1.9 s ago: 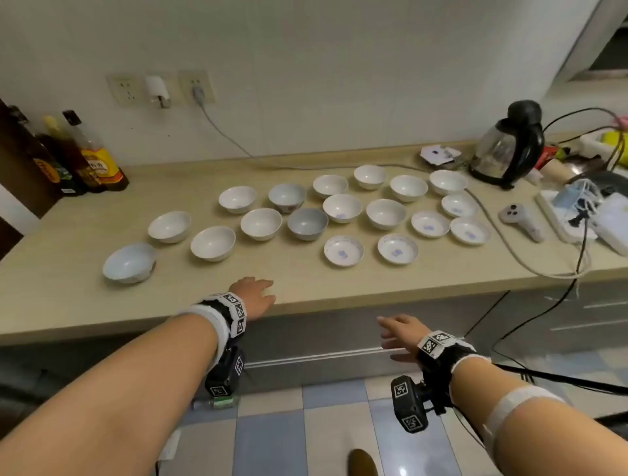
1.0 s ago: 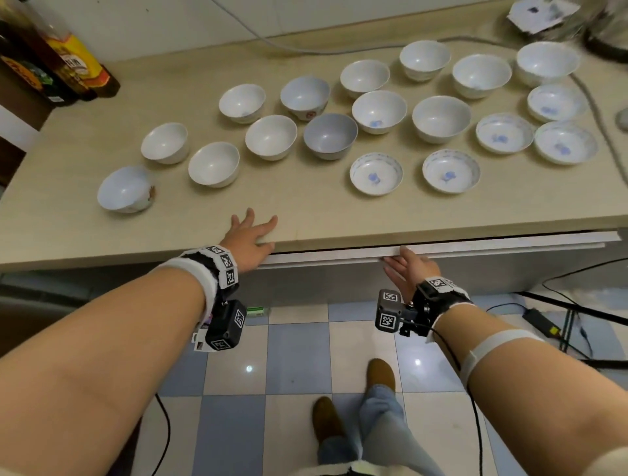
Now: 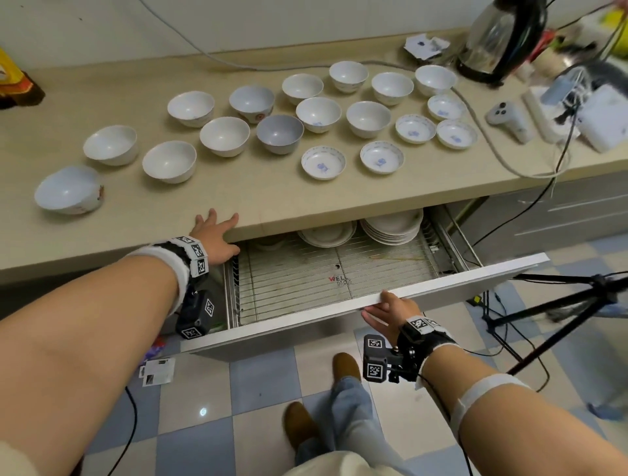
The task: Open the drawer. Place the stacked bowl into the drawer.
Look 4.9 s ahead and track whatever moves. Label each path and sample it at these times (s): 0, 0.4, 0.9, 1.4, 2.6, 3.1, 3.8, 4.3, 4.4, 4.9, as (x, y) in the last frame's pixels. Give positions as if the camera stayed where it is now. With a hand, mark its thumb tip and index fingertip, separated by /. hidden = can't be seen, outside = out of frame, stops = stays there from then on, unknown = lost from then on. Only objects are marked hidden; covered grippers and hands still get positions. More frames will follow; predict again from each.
white drawer with wire rack: (348, 285) (307, 297) stops
pale blue bowl: (69, 189) (69, 189) (69, 189) (71, 190) (109, 137) (111, 140) (163, 143) (164, 146) (166, 147) (175, 199)
plain white bowl: (111, 144) (111, 144) (111, 144) (111, 144) (111, 144) (119, 162) (166, 168) hidden hidden hidden
plain white bowl: (225, 135) (225, 135) (225, 135) (221, 132) (166, 153) (167, 155) (164, 171) hidden hidden hidden
left hand: (235, 249)/(235, 214) (225, 247)/(228, 239) (129, 210)/(130, 214) (59, 210)/(61, 211) (78, 145)/(90, 138) (89, 151)/(96, 144) (131, 148)/(144, 138) (131, 143)/(146, 134) (139, 150)/(149, 140) (152, 205)/(143, 190)
right hand: (380, 294)/(376, 300) (376, 295)/(372, 301) (249, 180)/(247, 184) (217, 153)/(240, 155) (180, 154)/(188, 149) (179, 162)/(189, 156) (177, 128)/(180, 156) (166, 143)/(185, 152) (169, 149)/(184, 151) (169, 193)/(179, 205)

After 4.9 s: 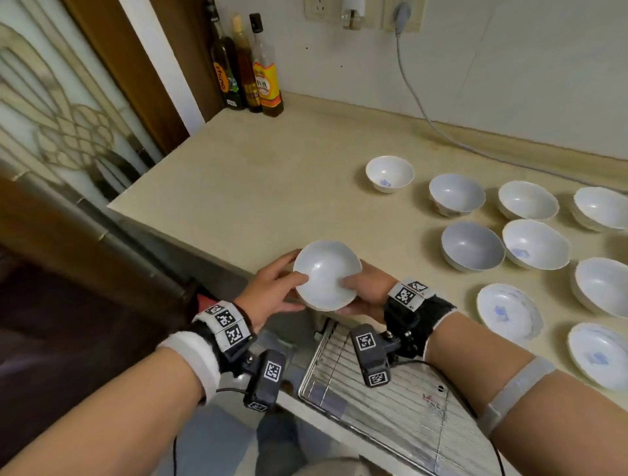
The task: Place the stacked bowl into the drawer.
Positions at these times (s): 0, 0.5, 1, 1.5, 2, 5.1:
pale blue bowl: (327, 275) (351, 389) (349, 387) (328, 391) (328, 393) hidden
pale blue bowl with red pattern: (456, 193) (456, 193) hidden hidden hidden (454, 211)
grey bowl: (472, 245) (472, 245) hidden hidden hidden (458, 188)
plain white bowl: (527, 201) (527, 201) hidden hidden hidden (513, 217)
white bowl with blue motif: (536, 244) (536, 244) hidden hidden hidden (523, 198)
left hand: (306, 275)/(306, 252) (287, 390)/(245, 387) (289, 400)/(280, 401) (285, 407)/(269, 405) (286, 409)/(269, 405) (443, 196)/(445, 186)
right hand: (327, 275)/(327, 278) (363, 395)/(349, 374) (360, 392)/(362, 389) (337, 393)/(339, 381) (336, 393)/(336, 382) (535, 216)/(533, 212)

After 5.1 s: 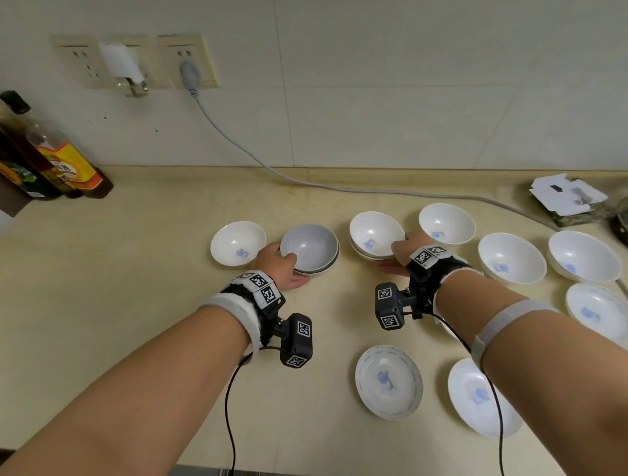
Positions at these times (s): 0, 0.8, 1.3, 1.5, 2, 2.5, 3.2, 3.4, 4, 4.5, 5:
pale blue bowl with red pattern: (316, 269) (338, 302) hidden hidden hidden hidden hidden hidden hidden hidden hidden
grey bowl: (309, 246) (335, 273) (331, 282) (332, 285) (331, 289) (232, 434) outside outside outside outside outside
white bowl with blue motif: (377, 234) (337, 311) (337, 316) hidden hidden hidden hidden hidden hidden hidden hidden
left hand: (294, 261)/(296, 247) (313, 285)/(317, 263) (305, 293)/(316, 276) (303, 296)/(313, 276) (318, 313)/(315, 286) (187, 461)/(193, 431) outside outside outside outside outside
right hand: (389, 255)/(388, 247) (359, 302)/(351, 290) (362, 305)/(349, 302) (366, 291)/(355, 303) (348, 302)/(347, 288) (260, 443)/(234, 408) outside outside outside outside outside

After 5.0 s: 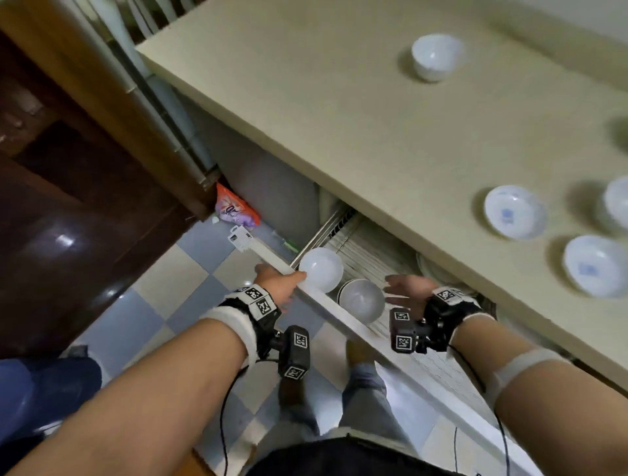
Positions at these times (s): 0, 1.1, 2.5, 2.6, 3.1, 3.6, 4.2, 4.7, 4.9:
white bowl with blue motif: (438, 56) (439, 53) outside outside outside outside outside outside outside
plain white bowl: (616, 204) (616, 204) outside outside outside outside outside outside outside
left hand: (312, 272)/(283, 274) (426, 64)/(423, 67) outside outside outside outside outside outside outside
right hand: (390, 283)/(387, 284) (534, 133)/(520, 134) outside outside outside outside outside outside outside

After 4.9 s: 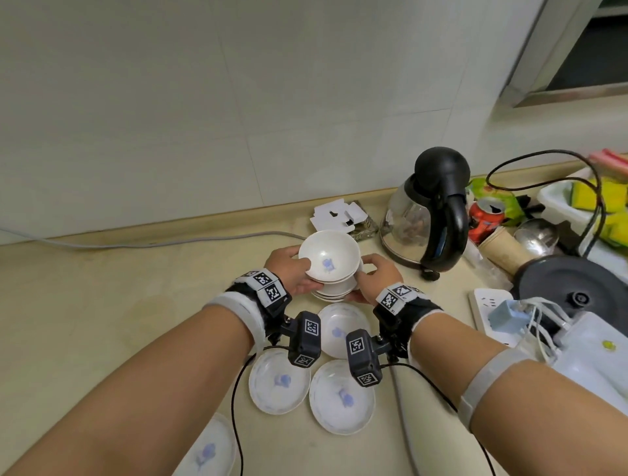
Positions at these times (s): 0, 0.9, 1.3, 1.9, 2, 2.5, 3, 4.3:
white bowl with blue motif: (330, 256) (333, 265) (292, 274) outside outside outside outside outside
left hand: (311, 270)/(310, 250) (317, 273)/(317, 264) (265, 291)/(272, 263) outside outside outside outside outside
right hand: (349, 270)/(352, 266) (347, 270)/(353, 273) (303, 275)/(309, 260) outside outside outside outside outside

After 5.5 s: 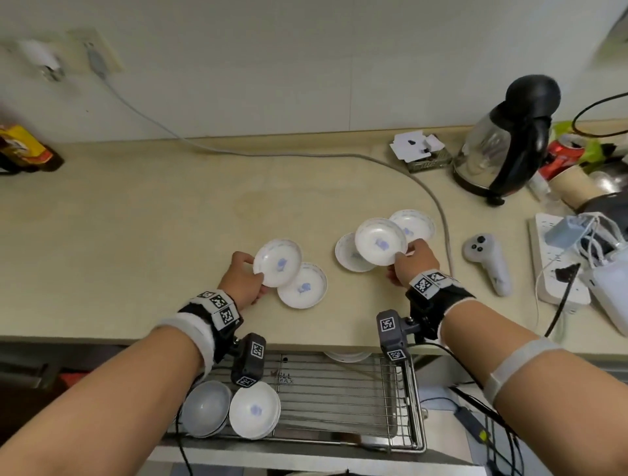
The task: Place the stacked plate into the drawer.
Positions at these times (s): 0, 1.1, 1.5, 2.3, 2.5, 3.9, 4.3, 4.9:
small plate with blue motif: (278, 262) (340, 225) (402, 210) (413, 224) (398, 233) (310, 393) (305, 400) (309, 403)
small plate with blue motif: (381, 241) (398, 225) (422, 229) hidden hidden hidden hidden hidden
small plate with blue motif: (413, 226) (407, 239) (405, 244) (404, 251) hidden hidden hidden hidden
left hand: (257, 276)/(254, 263) (314, 234)/(317, 231) (377, 213)/(381, 208) (393, 229)/(401, 219) (374, 239)/(380, 222) (224, 431)/(205, 432) (224, 438)/(202, 438) (226, 437)/(210, 438)
right hand: (403, 257)/(404, 252) (419, 237)/(421, 230) (435, 231)/(437, 227) (429, 236)/(428, 235) (416, 239)/(417, 236) (326, 389)/(319, 381) (317, 403)/(312, 392) (324, 384)/(332, 379)

